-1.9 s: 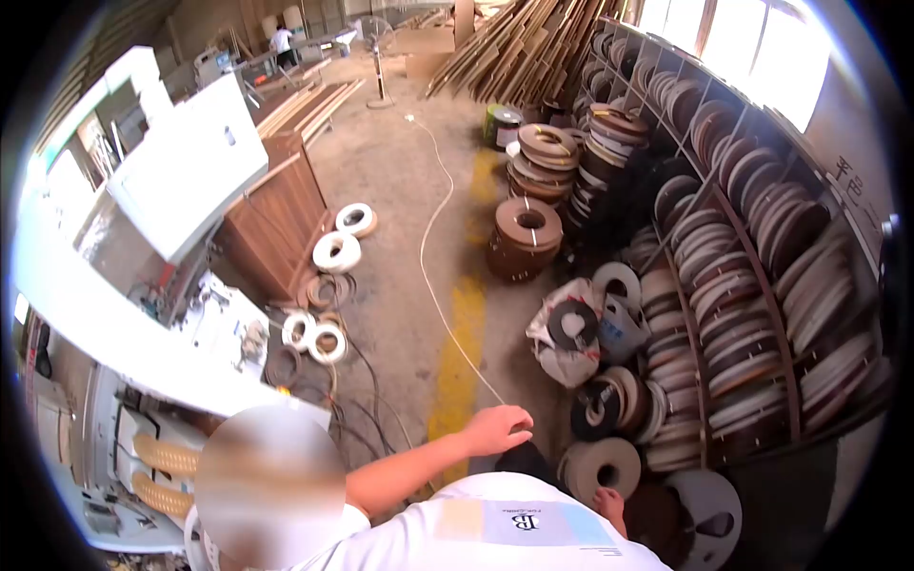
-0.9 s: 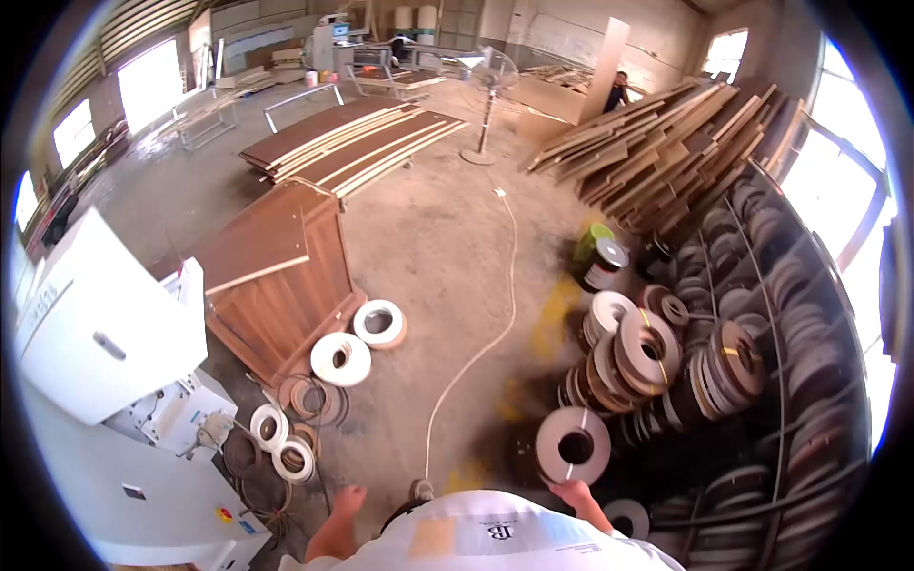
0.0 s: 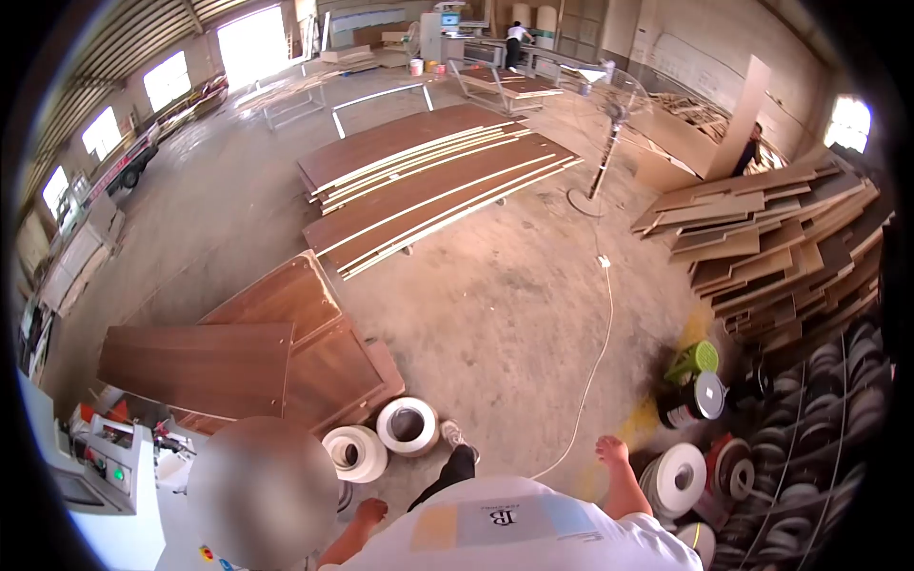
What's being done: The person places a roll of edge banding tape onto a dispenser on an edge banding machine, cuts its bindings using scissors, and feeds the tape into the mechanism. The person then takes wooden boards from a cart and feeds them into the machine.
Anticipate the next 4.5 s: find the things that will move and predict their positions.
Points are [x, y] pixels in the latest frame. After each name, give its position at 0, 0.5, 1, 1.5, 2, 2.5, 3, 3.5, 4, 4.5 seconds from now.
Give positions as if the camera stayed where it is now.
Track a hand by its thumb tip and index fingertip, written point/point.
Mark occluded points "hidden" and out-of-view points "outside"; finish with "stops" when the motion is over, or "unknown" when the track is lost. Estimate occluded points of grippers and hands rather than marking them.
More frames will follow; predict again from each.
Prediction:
brown wooden board: [197, 368] [197, 368] [197, 368] [197, 368] [197, 368] [197, 368] [197, 368] [163, 354] [150, 332] [156, 330]
left hand: [390, 510]/[390, 504] [399, 315]/[399, 320] [309, 266]/[311, 266] [305, 266]/[311, 267] [298, 265]/[305, 267] [287, 282]/[294, 279] [197, 289]/[199, 290] [178, 330]/[183, 333] [198, 305]/[197, 308] [201, 297]/[202, 304]
right hand: [598, 448]/[595, 446] [541, 355]/[537, 354] [458, 223]/[459, 225] [372, 217]/[375, 222] [313, 224]/[314, 226] [266, 230]/[268, 232] [226, 249]/[229, 251] [169, 275]/[170, 277] [113, 340]/[110, 344] [112, 362]/[111, 365]

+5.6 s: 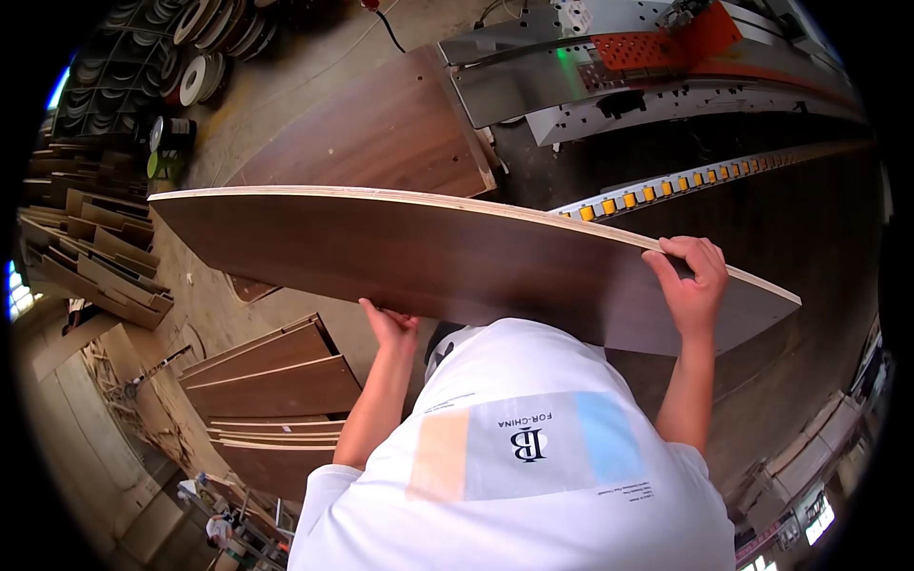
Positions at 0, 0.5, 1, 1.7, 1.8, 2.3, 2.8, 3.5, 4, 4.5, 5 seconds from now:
brown wooden board: [478, 261] [454, 256] [418, 237] [414, 205] [417, 197] [425, 170] [469, 143] [506, 136] [490, 143] [506, 131] [583, 136]
left hand: [361, 299]/[390, 287] [343, 316]/[371, 303] [319, 317]/[336, 308] [320, 292]/[338, 283] [322, 285]/[341, 276] [336, 274]/[353, 267] [360, 264]/[379, 257] [468, 252]/[476, 260] [341, 300]/[327, 285] [331, 297]/[321, 273] [386, 276]/[379, 251]
right hand: [651, 255]/[667, 247] [595, 229]/[613, 226] [473, 178]/[485, 156] [573, 245]/[565, 267] [576, 228]/[569, 251] [588, 189]/[584, 212] [623, 177]/[617, 202] [668, 168]/[665, 191] [500, 225]/[505, 248] [538, 200]/[533, 224] [584, 185]/[583, 208]

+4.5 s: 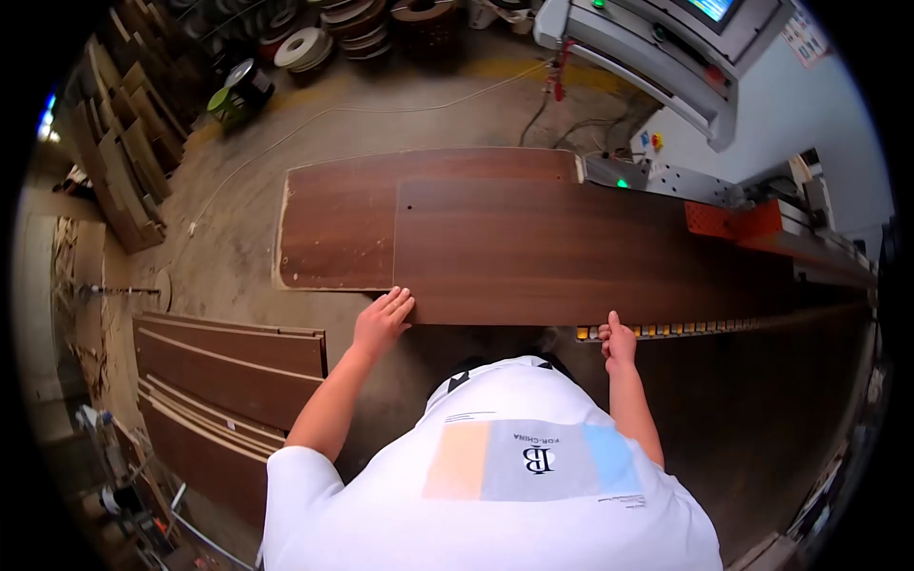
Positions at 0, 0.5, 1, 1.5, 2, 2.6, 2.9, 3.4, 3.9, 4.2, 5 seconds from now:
brown wooden board: [643, 257] [688, 284] [751, 301] [791, 307] [797, 309] [835, 312] stops
left hand: [406, 325]/[412, 299] [475, 328]/[483, 304] [530, 333]/[548, 319] [481, 368]/[479, 355] [522, 369]/[520, 356] [560, 364]/[559, 352] [584, 304]/[587, 299] [611, 218]/[612, 219] [608, 216]/[606, 219] [604, 220]/[604, 221] [503, 404]/[499, 398]
right hand: [613, 310]/[603, 328] [645, 310]/[638, 327] [589, 312]/[576, 331] [643, 313]/[631, 329] [689, 311]/[678, 329] [689, 322]/[678, 338] [672, 348]/[661, 359] [594, 448]/[587, 449] [580, 438]/[566, 444] [590, 430]/[574, 437] [589, 438]/[584, 441]

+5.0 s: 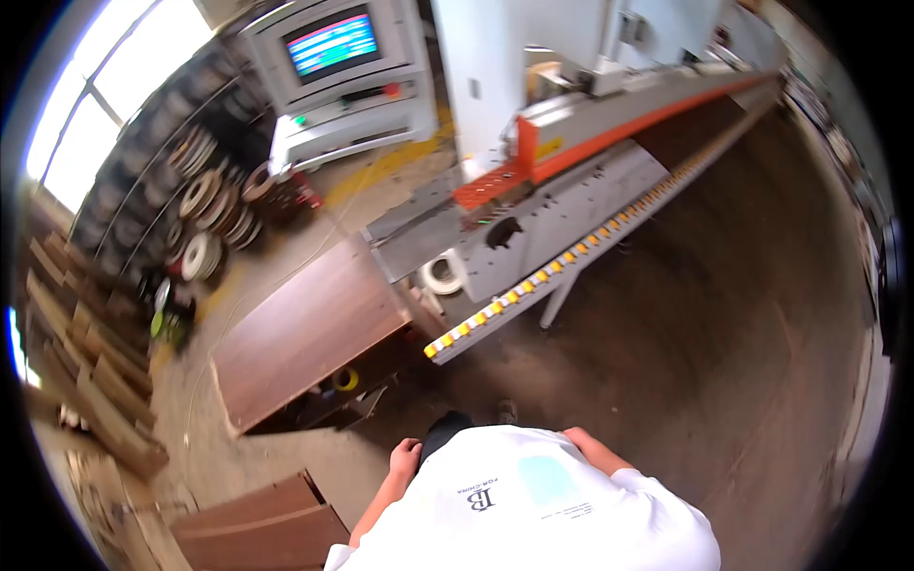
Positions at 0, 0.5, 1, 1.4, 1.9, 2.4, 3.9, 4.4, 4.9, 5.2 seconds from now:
metal cart loaded with boards: [257, 540] [257, 540] [257, 540] [257, 540] [257, 540] [257, 540] outside outside stops
left hand: [421, 444]/[419, 441] [413, 509]/[416, 507] [418, 569]/[423, 567] outside outside outside outside outside stops
right hand: [552, 433]/[552, 439] [508, 408]/[510, 416] [425, 467]/[438, 467] [395, 484]/[406, 472] outside/[374, 569] outside outside outside outside outside

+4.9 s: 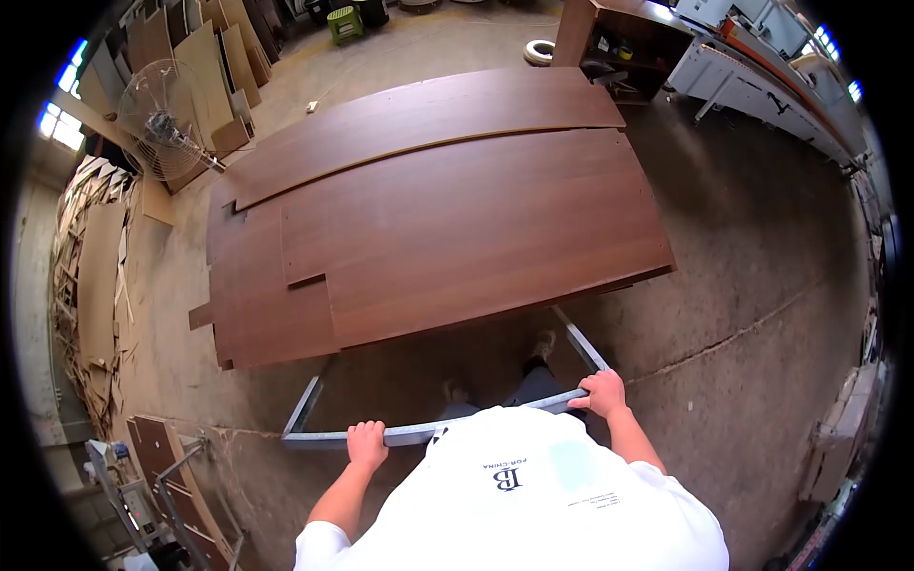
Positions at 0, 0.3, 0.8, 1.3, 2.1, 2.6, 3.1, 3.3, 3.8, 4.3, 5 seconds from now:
metal cart loaded with boards: [436, 228] [449, 214] [474, 241] [493, 214] [485, 187] stops
long brown wooden board: [428, 117] [428, 117] [428, 117] [428, 117] [428, 117] [428, 117] [428, 117] [428, 117] [428, 117] [534, 73] [533, 91]
left hand: [380, 442]/[380, 433] [386, 427]/[388, 418] [418, 435]/[413, 423] [458, 431]/[450, 413] [695, 319]/[687, 313] [675, 243]/[665, 243] [693, 158]/[687, 159] [673, 157]/[668, 162] [654, 111]/[652, 114] [600, 88]/[592, 89] [615, 100]/[615, 106]
right hand: [571, 404]/[586, 390] [580, 381]/[594, 367] [583, 394]/[590, 380] [607, 382]/[606, 366] [723, 370]/[720, 372] [743, 307]/[740, 310] [735, 207]/[732, 211] [728, 168]/[726, 172] [665, 35]/[663, 35] [631, 21]/[632, 15] [631, 21]/[631, 16]

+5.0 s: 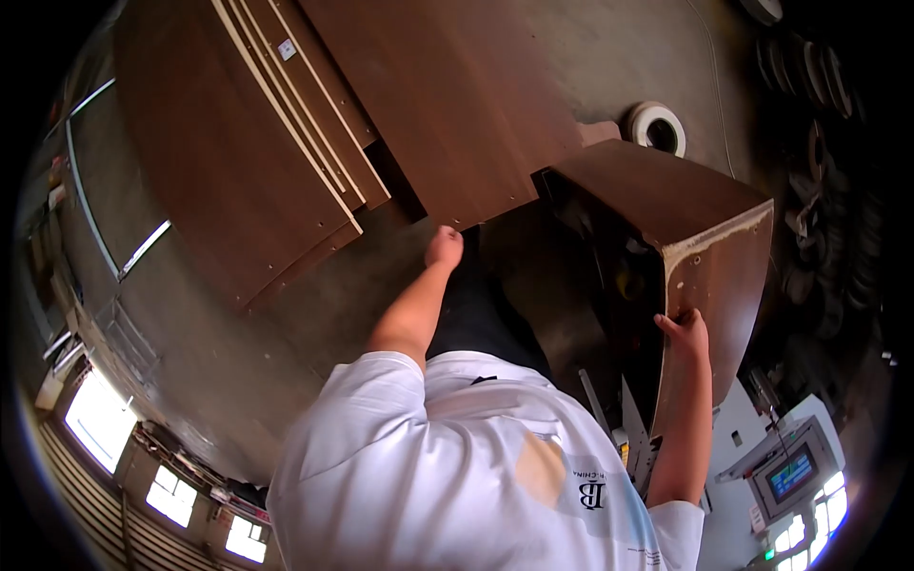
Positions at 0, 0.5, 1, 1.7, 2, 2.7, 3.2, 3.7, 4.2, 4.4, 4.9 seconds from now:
long brown wooden board: [428, 79] [436, 76] [428, 41] [730, 287] [707, 302] [693, 375] [689, 414] [685, 411] [685, 409] [683, 416] [674, 434]
left hand: [456, 235]/[452, 234] [422, 197]/[431, 209] [443, 232]/[448, 242] [682, 370]/[663, 360] [652, 310]/[634, 303] [659, 288]/[643, 287] [662, 384]/[650, 379] [670, 374]/[658, 371] [670, 370]/[657, 365] [668, 381]/[656, 376] [662, 413]/[652, 408]
right hand: [657, 318]/[679, 321] [659, 318]/[683, 326] [666, 325]/[682, 328] [729, 415]/[725, 405] [714, 456]/[710, 447] [664, 457]/[662, 457] [652, 469]/[653, 471] [643, 464]/[633, 461] [647, 461]/[636, 461] [646, 464]/[636, 464] [643, 474]/[633, 472]

